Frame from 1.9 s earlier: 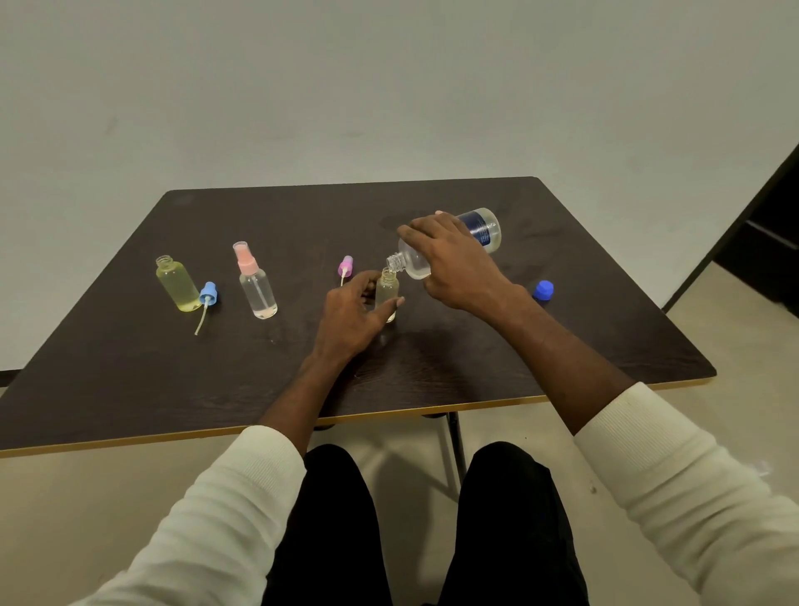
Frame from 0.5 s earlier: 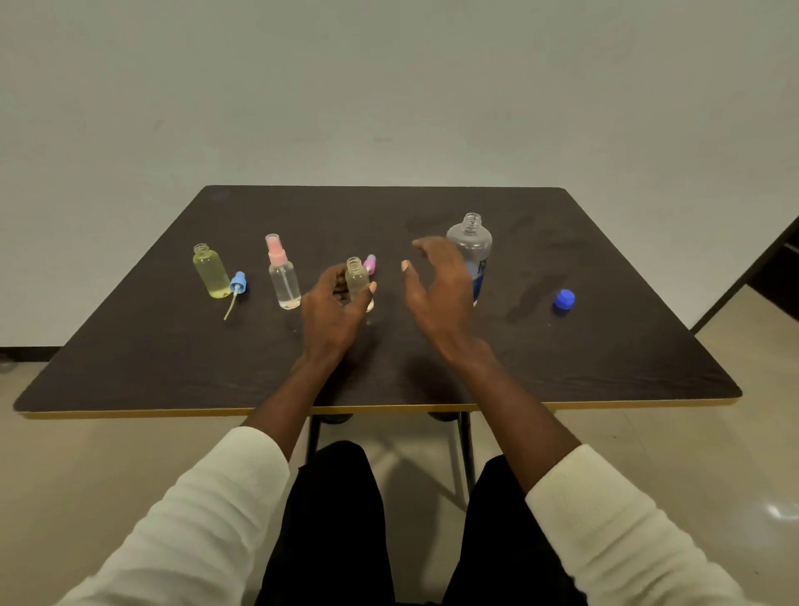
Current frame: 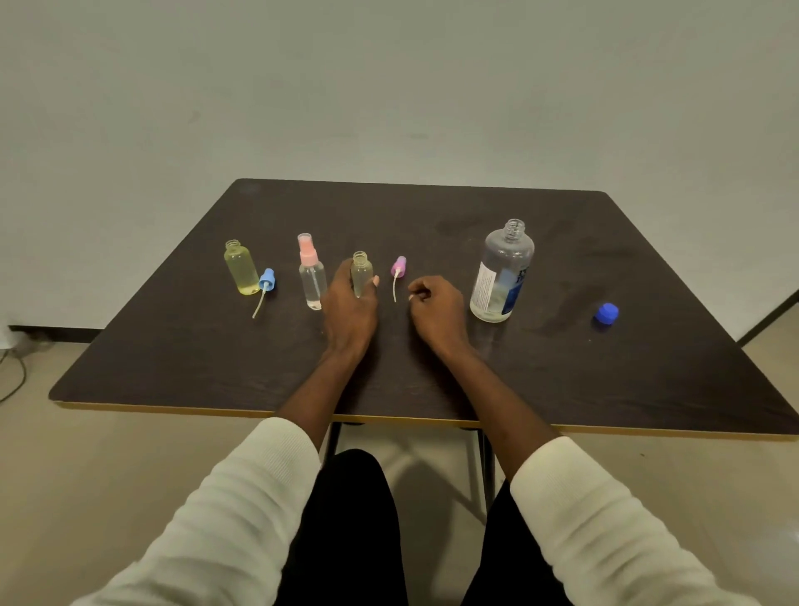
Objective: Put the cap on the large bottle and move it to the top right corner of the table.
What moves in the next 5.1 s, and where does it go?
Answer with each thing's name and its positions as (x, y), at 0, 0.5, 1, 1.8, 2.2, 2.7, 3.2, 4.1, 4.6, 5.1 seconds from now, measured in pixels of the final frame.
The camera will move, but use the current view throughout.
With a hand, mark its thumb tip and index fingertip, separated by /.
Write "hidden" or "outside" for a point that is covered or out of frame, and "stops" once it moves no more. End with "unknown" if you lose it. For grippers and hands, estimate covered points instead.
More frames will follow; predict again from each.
dark blue screw cap: (607, 314) (607, 314) (607, 314) (545, 204) (515, 218) (519, 221) (518, 220) (520, 222) (518, 221) (513, 223)
left hand: (370, 274)/(371, 269) (373, 283)/(345, 255) (506, 297)/(458, 254) (526, 288)/(490, 255) stops
right hand: (419, 299)/(410, 290) (420, 305)/(412, 294) (562, 307)/(554, 298) (538, 214)/(542, 191) (517, 223)/(505, 200) (515, 232)/(510, 211) (503, 232)/(514, 220) (500, 238)/(518, 212) (508, 231)/(515, 218) (515, 224)/(505, 209)

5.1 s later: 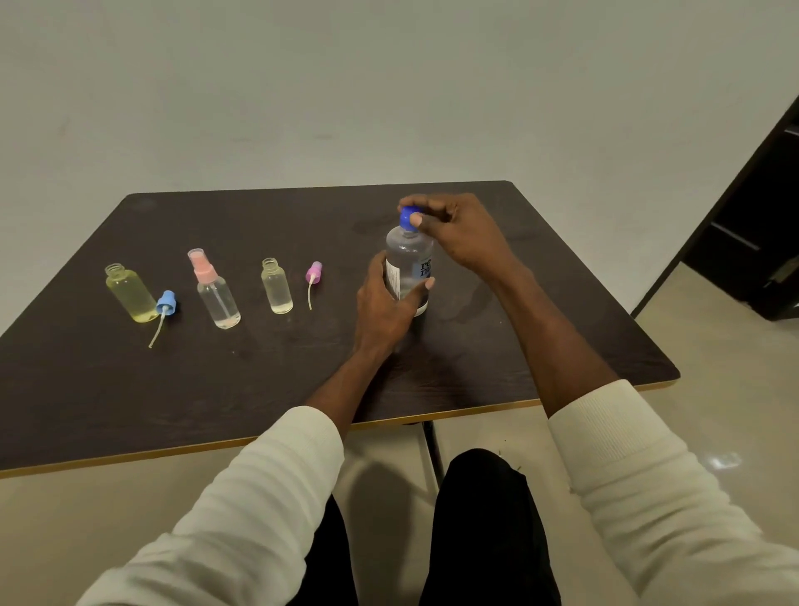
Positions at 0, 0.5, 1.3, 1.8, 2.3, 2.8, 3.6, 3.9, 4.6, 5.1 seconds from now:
left hand: (430, 279)/(396, 252) (432, 280)/(399, 254) (431, 279)/(400, 253) (431, 280)/(399, 250) (429, 282)/(399, 253) (430, 280)/(397, 252) (431, 280)/(398, 252) (431, 281)/(396, 252) (428, 292)/(398, 254) (382, 292)/(374, 267)
right hand: (413, 219)/(403, 205) (414, 215)/(410, 180) (420, 217)/(406, 190) (414, 228)/(416, 220) (418, 226)/(410, 214) (418, 215)/(403, 200) (425, 219)/(406, 206) (409, 229)/(420, 221) (403, 276)/(412, 243) (395, 301)/(410, 268)

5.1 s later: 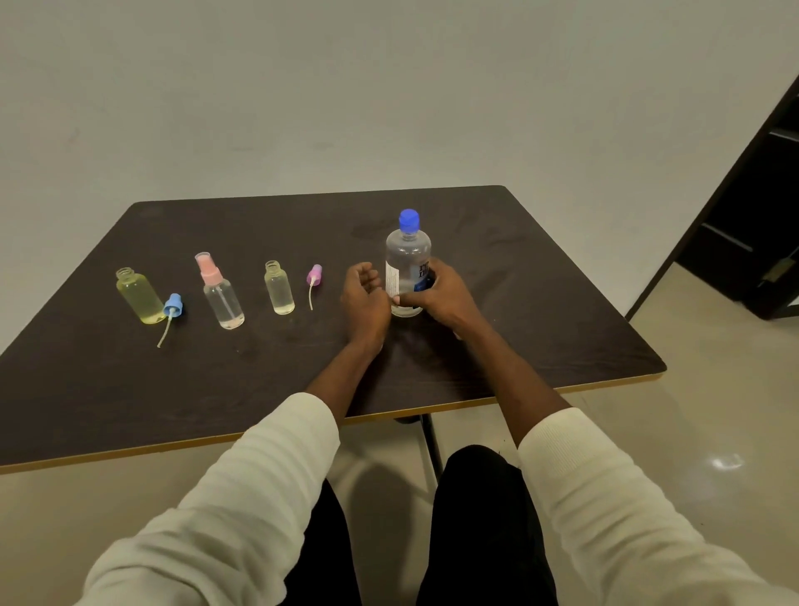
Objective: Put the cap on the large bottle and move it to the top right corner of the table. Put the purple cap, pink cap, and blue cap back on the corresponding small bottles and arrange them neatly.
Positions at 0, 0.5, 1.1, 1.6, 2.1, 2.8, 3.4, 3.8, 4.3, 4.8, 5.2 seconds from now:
large clear bottle with blue label: (408, 267) (483, 201) (489, 167) stops
dark blue screw cap: (408, 220) (497, 157) (497, 132) stops
purple spray cap: (315, 275) (315, 275) (315, 275) (315, 275) (315, 275) (313, 278) (315, 264) (305, 196) (279, 211) (274, 255) (277, 258)
left hand: (381, 293)/(372, 269) (443, 256)/(422, 236) (455, 229)/(436, 213) (447, 221)/(439, 214) (431, 246)/(434, 249) (297, 279)/(244, 269) (290, 286)/(273, 274) (289, 283)/(277, 274) stops
right hand: (393, 301)/(407, 270) (465, 222)/(487, 205) (476, 186)/(494, 175) (465, 203)/(493, 195) (469, 258)/(476, 243) (313, 264)/(330, 284) (310, 260)/(321, 274) (297, 194)/(299, 194) (268, 210)/(271, 219) (266, 259)/(267, 253) (275, 265)/(272, 247)

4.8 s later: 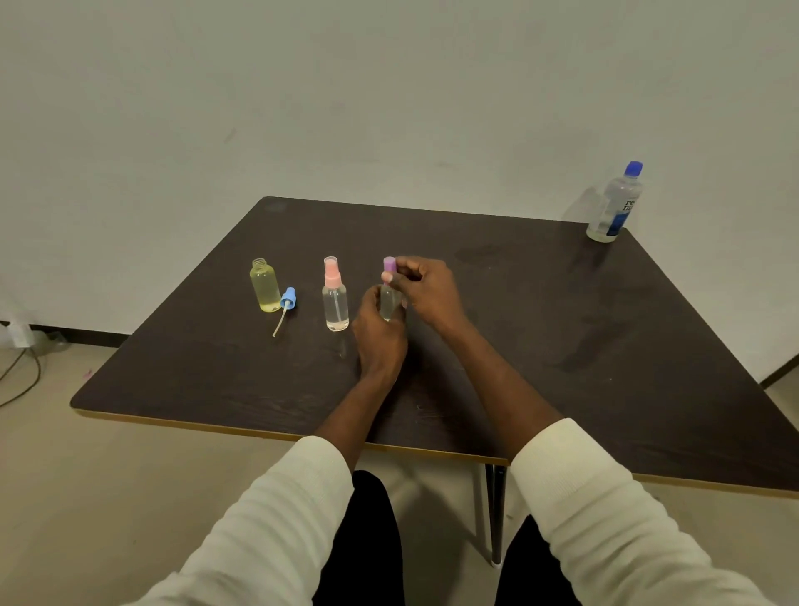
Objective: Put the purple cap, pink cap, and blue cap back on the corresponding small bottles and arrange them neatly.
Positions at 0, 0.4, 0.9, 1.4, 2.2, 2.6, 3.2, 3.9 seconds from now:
purple spray cap: (390, 267) (391, 270) (394, 271) (401, 271) stops
small bottle of pale liquid: (388, 300) (389, 300) (391, 304) (399, 302) (402, 303) (402, 304) (403, 304) (409, 299)
left hand: (399, 297)/(395, 287) (398, 299)/(393, 290) (402, 298)/(396, 290) (416, 300)/(405, 290) (413, 302)/(410, 291) (415, 303)/(413, 296) (418, 297)/(416, 302) (355, 305)/(307, 277)
right hand: (386, 271)/(386, 265) (392, 278)/(390, 260) (391, 289)/(403, 280) (400, 277)/(407, 260) (407, 279)/(400, 264) (405, 279)/(396, 271) (407, 279)/(408, 266) (336, 266)/(335, 242)

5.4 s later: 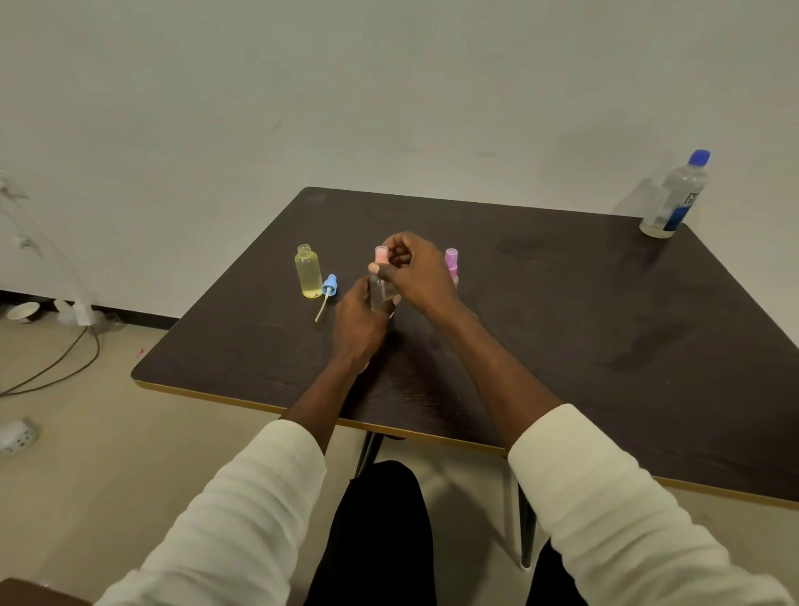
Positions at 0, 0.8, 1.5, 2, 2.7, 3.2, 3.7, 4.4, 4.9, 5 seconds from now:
light blue spray cap: (330, 286) (330, 286) (327, 286) (325, 286) (331, 276) (315, 188) (309, 198) (303, 240) (304, 237) (300, 243)
pink spray cap: (381, 256) (399, 257) stops
left hand: (395, 294)/(389, 286) (400, 303)/(400, 299) (334, 304)/(333, 282) (320, 274)/(288, 261) (315, 271)/(301, 255) stops
right hand: (374, 267)/(383, 250) (408, 252)/(402, 261) (380, 264)/(382, 249) (327, 272)/(339, 283) (330, 273)/(342, 277) (314, 196)/(313, 178) (309, 208)/(308, 189) (306, 247)/(304, 235) (295, 246)/(304, 224) (305, 247)/(297, 229)

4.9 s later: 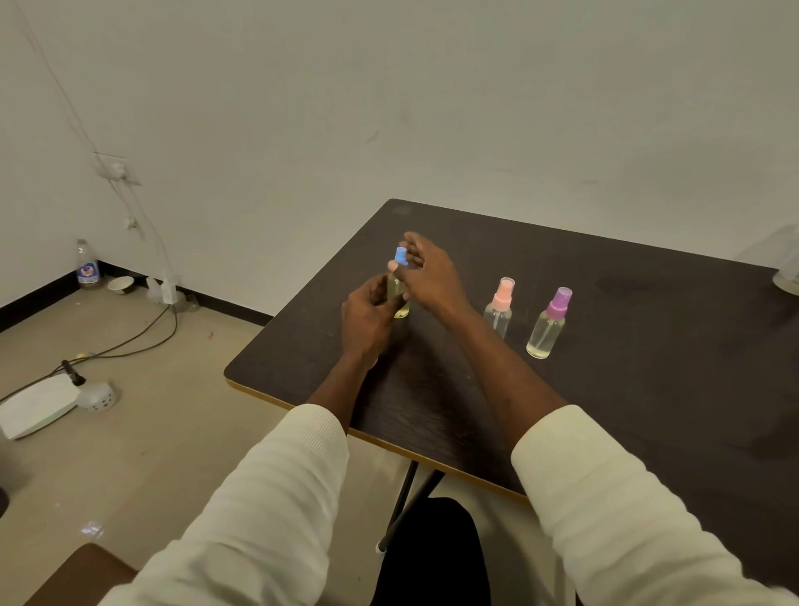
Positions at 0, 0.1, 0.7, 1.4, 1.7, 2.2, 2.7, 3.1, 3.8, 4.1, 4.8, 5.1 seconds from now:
purple spray cap: (559, 302) (559, 302) (559, 302) (559, 302) (559, 302) (559, 302) (559, 302) (559, 302) (559, 302) (559, 302) (557, 299) (547, 260)
small bottle of pale liquid: (546, 336) (546, 336) (546, 336) (546, 336) (546, 336) (546, 336) (546, 336) (546, 336) (546, 336) (546, 336) (543, 335) (532, 288)
light blue spray cap: (401, 256) (396, 261) (398, 260) (399, 260) (400, 260) (400, 262) (407, 263) (411, 265) (415, 267) (416, 268) (451, 275) (464, 244)
small bottle of yellow liquid: (398, 294) (397, 293) (399, 294) (400, 295) (399, 296) (401, 297) (406, 298) (411, 299) (410, 301) (415, 302) (450, 312) (462, 273)
left hand: (408, 290)/(403, 277) (408, 289)/(403, 275) (408, 289)/(400, 274) (407, 289)/(403, 271) (409, 287)/(405, 275) (408, 289)/(407, 276) (412, 290)/(405, 275) (416, 295)/(411, 278) (410, 298)/(411, 284) (422, 300)/(417, 287) (457, 319)/(441, 293) (469, 278)/(458, 261)
right hand: (392, 265)/(403, 242) (401, 266)/(395, 247) (402, 269)/(399, 250) (391, 271)/(400, 263) (397, 268)/(400, 247) (397, 277)/(402, 267) (400, 272)/(412, 264) (407, 276)/(417, 271) (412, 275)/(420, 287) (424, 279)/(429, 268) (531, 340)/(553, 329) (524, 289)/(528, 283)

